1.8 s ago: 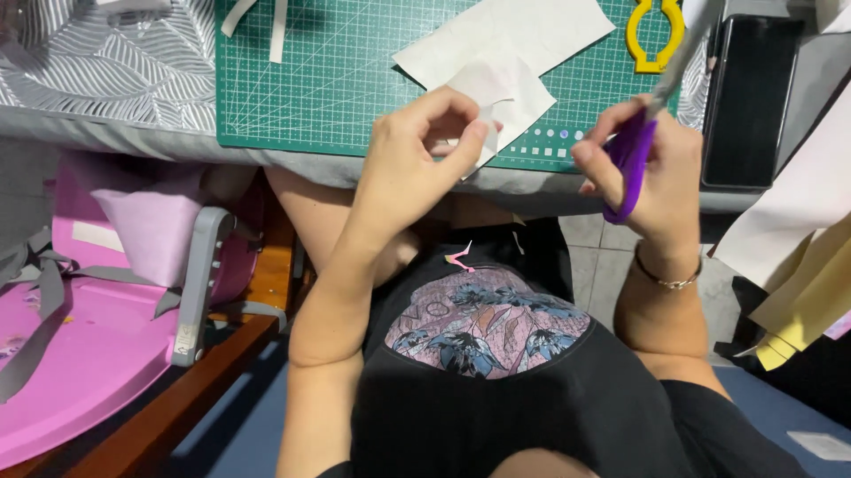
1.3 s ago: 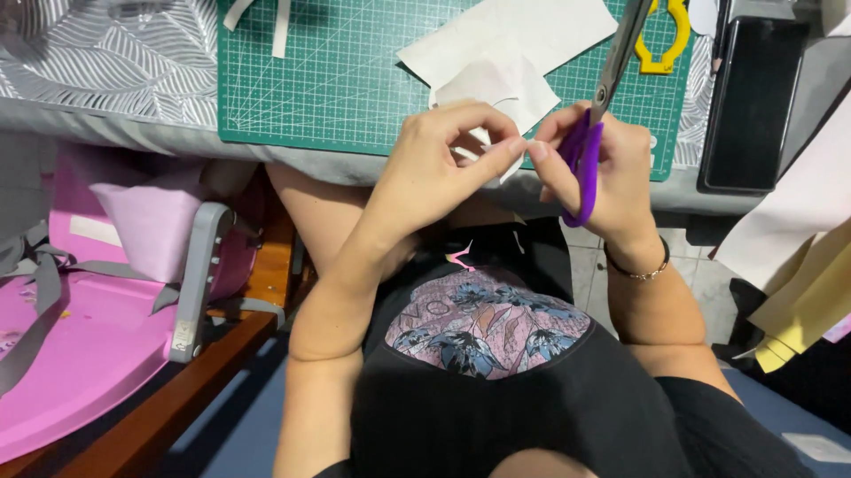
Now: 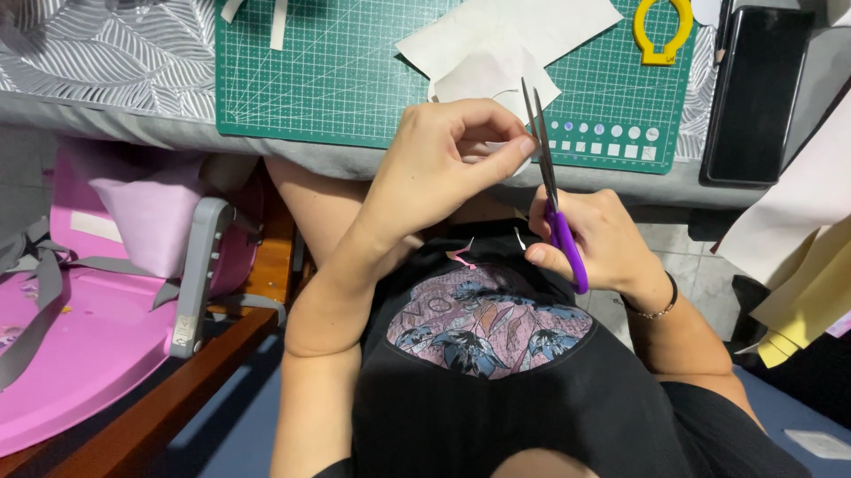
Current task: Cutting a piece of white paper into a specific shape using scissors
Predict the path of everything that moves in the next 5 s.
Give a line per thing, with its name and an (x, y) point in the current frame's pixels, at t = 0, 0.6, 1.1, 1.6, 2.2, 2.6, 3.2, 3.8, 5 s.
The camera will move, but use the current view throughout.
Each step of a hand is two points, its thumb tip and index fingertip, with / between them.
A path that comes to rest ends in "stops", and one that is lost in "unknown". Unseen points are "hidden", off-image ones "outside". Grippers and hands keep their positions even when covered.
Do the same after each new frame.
purple-handled scissors: (551, 194) (618, 164) (646, 28) outside (640, 42) (675, 62) (721, 28) outside hidden
squarish white paper sheet: (499, 82) (499, 82) (499, 82) (499, 82) (517, 137) (539, 118) (561, 78) (541, 67) (522, 28)
left hand: (526, 147)/(524, 146) (473, 161)/(473, 155) (498, 100)/(489, 61) (472, 96)/(447, 47) (487, 120)/(497, 112) (502, 105)/(505, 107) (496, 108)/(500, 102) (505, 82)/(495, 96) (485, 51)/(488, 64)
right hand: (519, 253)/(542, 233) (543, 203)/(561, 200) (555, 57)/(603, 63) outside (560, 101)/(613, 93) (573, 103)/(621, 99) (617, 48)/(671, 53) (574, 32)/(633, 31) (835, 431)/(840, 459)

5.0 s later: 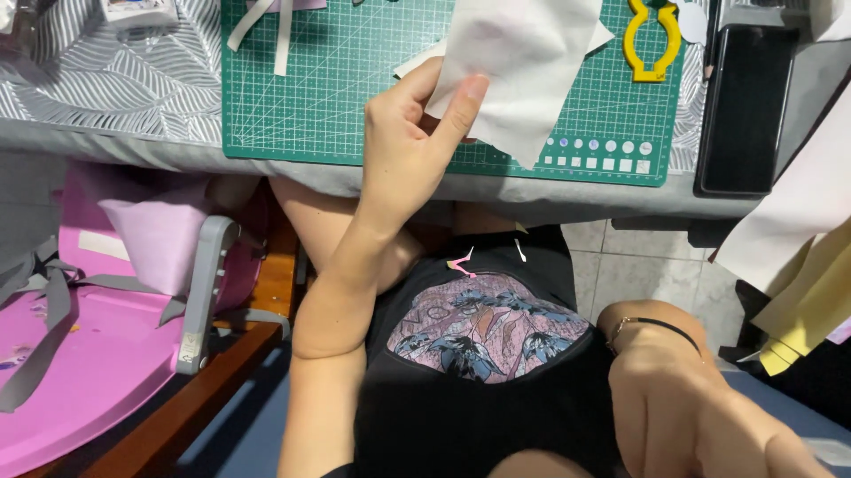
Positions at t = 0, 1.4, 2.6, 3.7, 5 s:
purple-handled scissors: hidden (690, 74) (648, 69) (655, 47) (531, 185)
squarish white paper sheet: (516, 64) (527, 93) (498, 54) (481, 90) (465, 101)
left hand: (481, 84)/(485, 95) (433, 97)/(462, 71) (487, 89)/(466, 146) (512, 140)/(492, 77) (528, 138)/(494, 121)
right hand: (823, 453)/outside (595, 85)/(640, 94) (548, 86)/(597, 91) (547, 94)/(604, 80) (490, 262)/(504, 228)

